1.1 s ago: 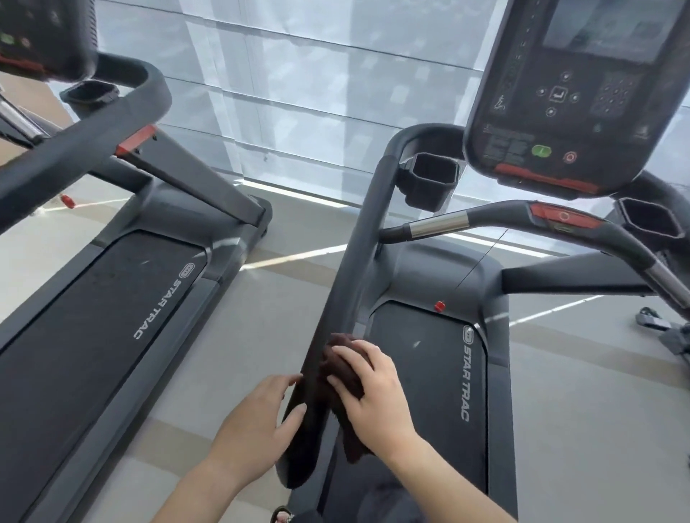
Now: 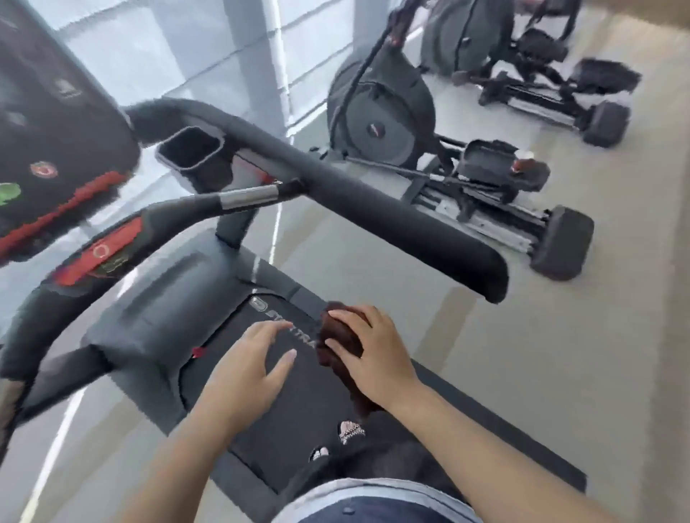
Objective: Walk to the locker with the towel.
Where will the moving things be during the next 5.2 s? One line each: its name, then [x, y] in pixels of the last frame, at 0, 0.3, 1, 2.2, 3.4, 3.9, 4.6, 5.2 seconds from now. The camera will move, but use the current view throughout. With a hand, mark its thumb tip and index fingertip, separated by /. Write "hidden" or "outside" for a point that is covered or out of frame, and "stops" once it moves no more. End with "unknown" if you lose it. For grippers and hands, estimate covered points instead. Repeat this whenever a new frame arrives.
dark brown towel: [343, 353] [486, 413] outside outside outside outside outside outside
left hand: [294, 350]/[293, 322] [439, 364]/[452, 339] outside outside outside outside outside outside
right hand: [326, 338]/[330, 311] [485, 386]/[502, 363] outside outside outside outside outside outside

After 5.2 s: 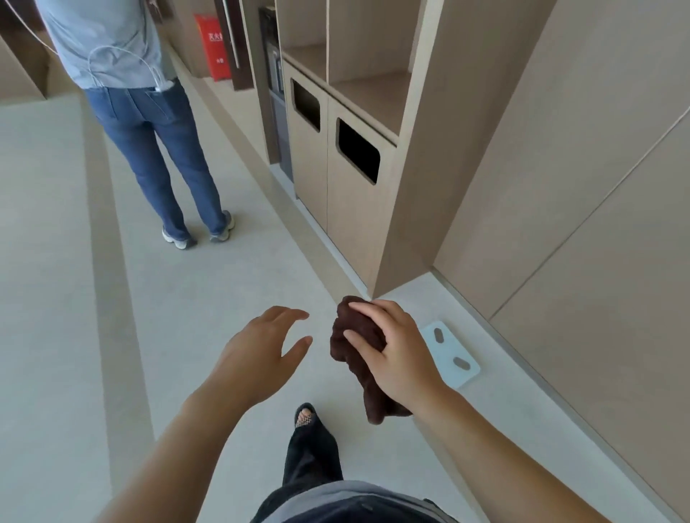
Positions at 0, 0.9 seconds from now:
dark brown towel: [361, 352] [342, 109]
left hand: [310, 336]/[310, 311] [313, 95]/[315, 94]
right hand: [347, 331]/[348, 302] [337, 98]/[339, 91]

